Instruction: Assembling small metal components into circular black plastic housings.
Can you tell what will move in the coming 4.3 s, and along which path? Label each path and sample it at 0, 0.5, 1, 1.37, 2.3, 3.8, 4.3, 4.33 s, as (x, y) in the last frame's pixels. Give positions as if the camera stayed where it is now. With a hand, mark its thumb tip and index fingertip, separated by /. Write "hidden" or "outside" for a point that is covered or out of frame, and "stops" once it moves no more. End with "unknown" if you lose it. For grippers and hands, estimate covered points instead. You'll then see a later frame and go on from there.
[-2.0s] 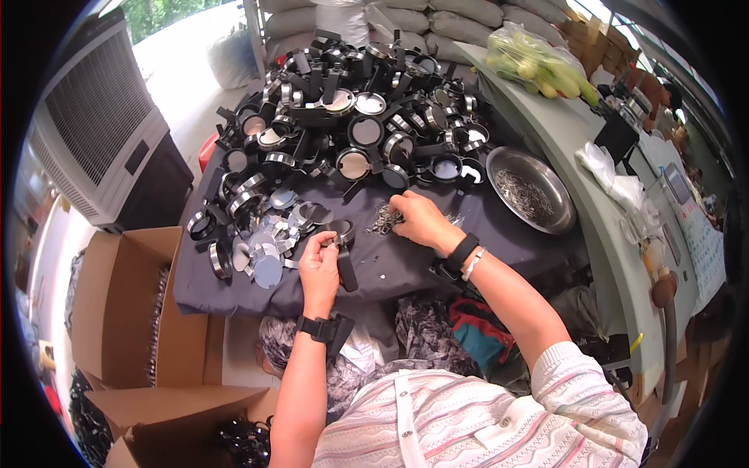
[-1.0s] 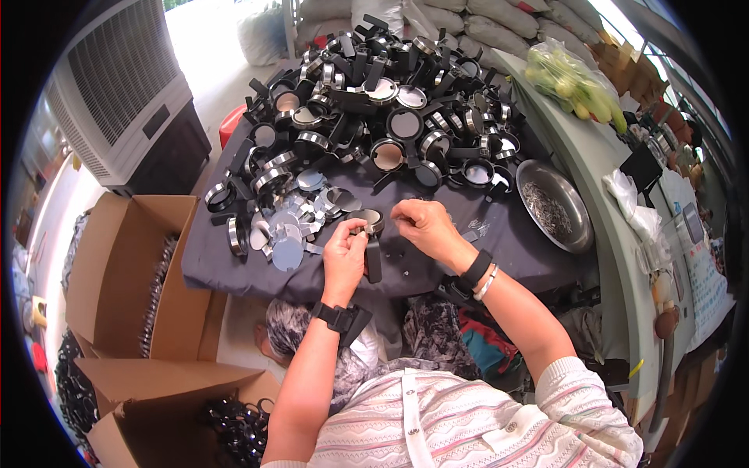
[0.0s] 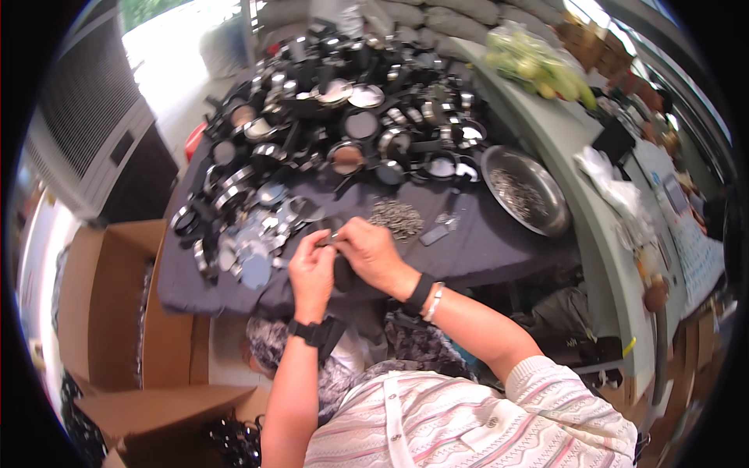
right hand: (340, 243)/(343, 240) (422, 216)/(422, 215) (438, 219)/(437, 217) (443, 216)/(443, 214) (446, 224)/(445, 220) (349, 240)/(353, 243) stops

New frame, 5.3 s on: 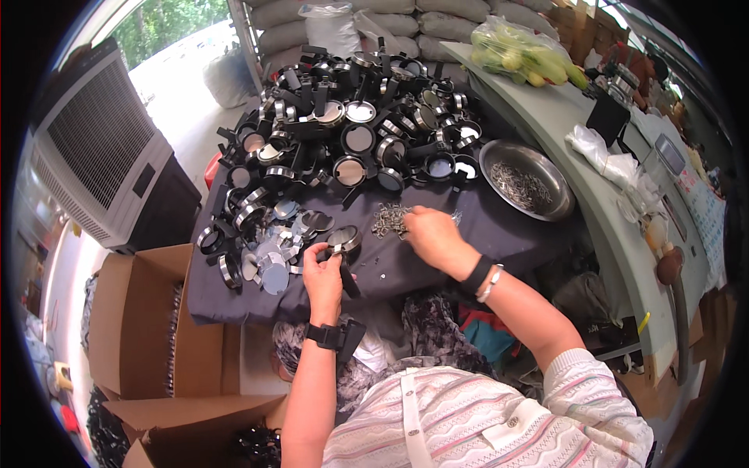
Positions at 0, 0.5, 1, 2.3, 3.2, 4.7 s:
black plastic housing with metal lid and handle: (344, 241) (342, 241) (350, 249) (354, 203) hidden hidden
small flat gray tool: (433, 236) (433, 237) (358, 255) (434, 239) (425, 245) (440, 242)
left hand: (337, 254)/(329, 245) (336, 250)/(334, 250) (342, 253)/(341, 251) (336, 212)/(333, 209) (255, 219)/(258, 210) (329, 255)/(320, 244)
right hand: (407, 236)/(412, 231) (439, 240)/(434, 231) (366, 260)/(363, 248) (430, 245)/(438, 241) (431, 248)/(436, 243) (357, 266)/(351, 250)

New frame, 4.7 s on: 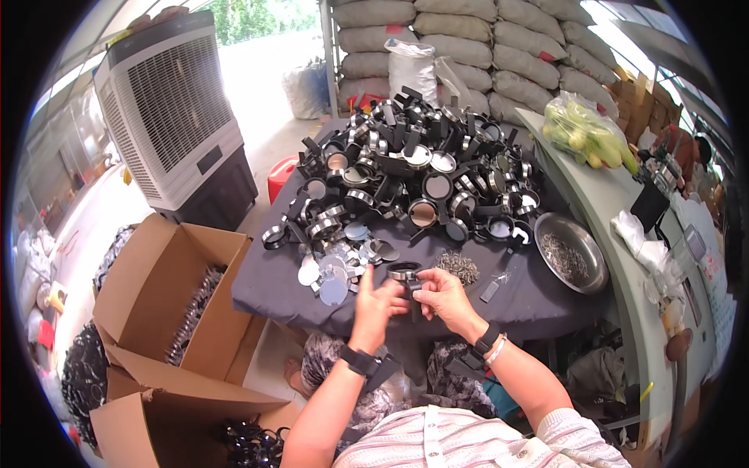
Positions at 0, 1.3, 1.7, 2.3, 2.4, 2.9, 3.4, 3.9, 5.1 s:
black plastic ring housing with steel band and handle: (406, 275) (390, 274) (390, 272) (390, 271) (389, 271) (392, 274) (391, 273) (388, 275) (386, 277)
black plastic housing with gray metal lid: hidden hidden hidden hidden hidden hidden (393, 115) (407, 168) (412, 167)
left hand: (391, 280)/(381, 269) (397, 297)/(391, 277) (399, 299)/(393, 279) (397, 296)/(391, 276) (396, 297)/(390, 278) (398, 303)/(391, 281) (397, 296)/(390, 276) (387, 290)/(388, 274) (389, 297)/(381, 272)
right hand: (413, 296)/(410, 281) (407, 115)/(421, 107) (385, 110)/(400, 114) (387, 131)/(404, 127) (384, 129)/(401, 124) (391, 118)/(395, 114) (388, 111)/(397, 111) (415, 175)/(415, 171) (396, 240)/(396, 237)

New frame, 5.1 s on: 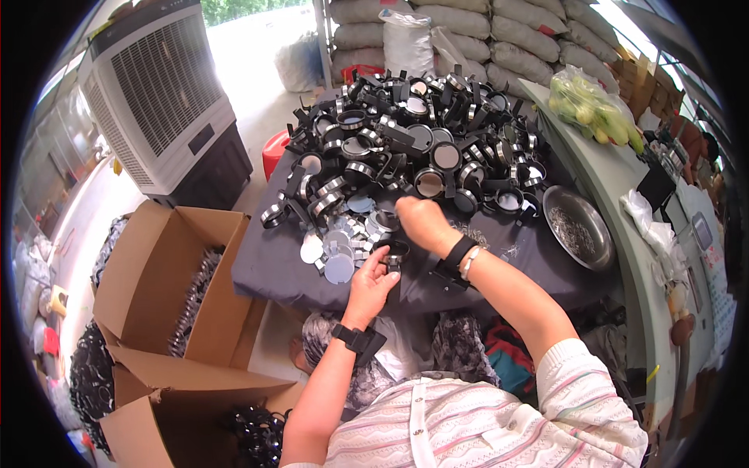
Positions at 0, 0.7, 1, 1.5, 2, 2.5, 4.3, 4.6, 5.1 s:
black plastic ring housing with steel band and handle: (393, 254) (401, 259) (414, 252) (407, 260) (408, 249) (402, 251) (405, 246) stops
round metal lid with tab: (387, 220) hidden hidden hidden (410, 242) (403, 243) hidden (410, 240) (412, 239)
left hand: (398, 275)/(388, 248) (410, 271)/(400, 242) (417, 265)/(410, 242) (415, 269)/(412, 246) (401, 258)/(403, 250) (395, 259)/(397, 250) (403, 254)/(404, 246) stops
right hand: (402, 214)/(402, 211) (412, 258)/(405, 252) (429, 244)/(421, 238) (418, 260)/(411, 256) (434, 237)/(435, 235) (449, 242)/(450, 238) (411, 255)/(413, 251) (466, 242)/(467, 242) (502, 250)/(502, 248)

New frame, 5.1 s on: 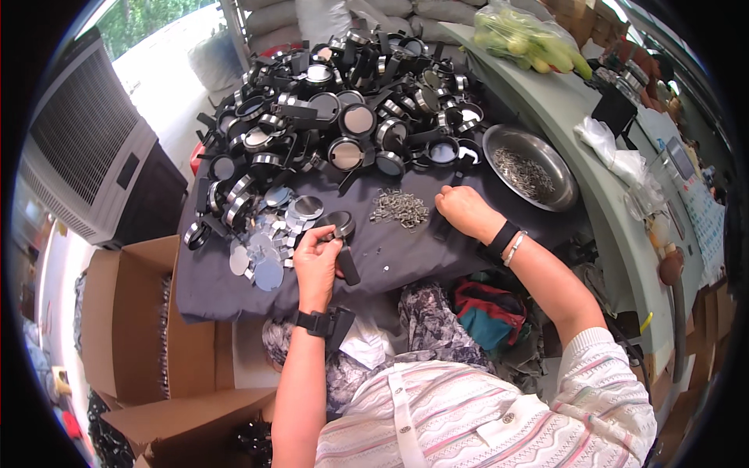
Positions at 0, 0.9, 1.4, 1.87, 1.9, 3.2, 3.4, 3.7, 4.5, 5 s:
right hand: (447, 207)/(447, 205) (350, 239)/(343, 236) (351, 241)/(345, 236) (374, 233)/(370, 229) (375, 235)/(372, 232) (345, 241)/(343, 237) (349, 240)/(347, 235) (348, 240)/(345, 236) (346, 234)/(344, 228) (346, 226)/(347, 223)

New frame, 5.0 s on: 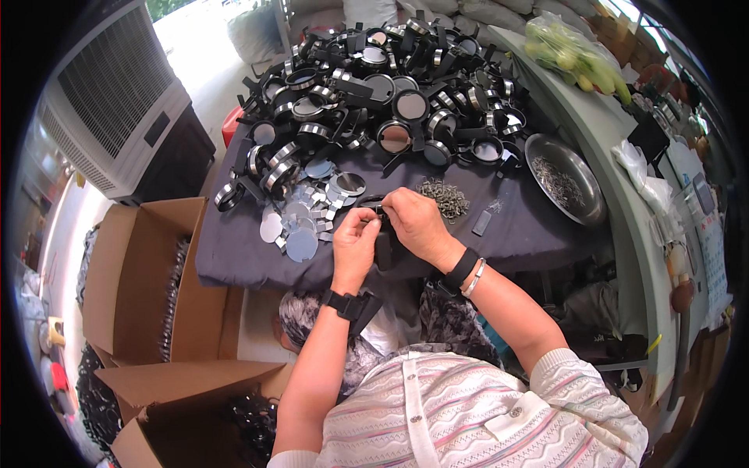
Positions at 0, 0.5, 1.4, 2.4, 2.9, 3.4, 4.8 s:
left hand: (378, 221)/(377, 217) (377, 236)/(377, 233) (377, 233)/(379, 232) (375, 216)/(376, 215) (376, 219)/(380, 215) (372, 217)/(375, 216) (365, 219)/(372, 205)
right hand: (390, 207)/(392, 204) (385, 227)/(387, 219) (388, 229)/(388, 220) (387, 216)/(387, 209) (388, 218)/(382, 211) (387, 223)/(384, 215) (381, 219)/(380, 212)

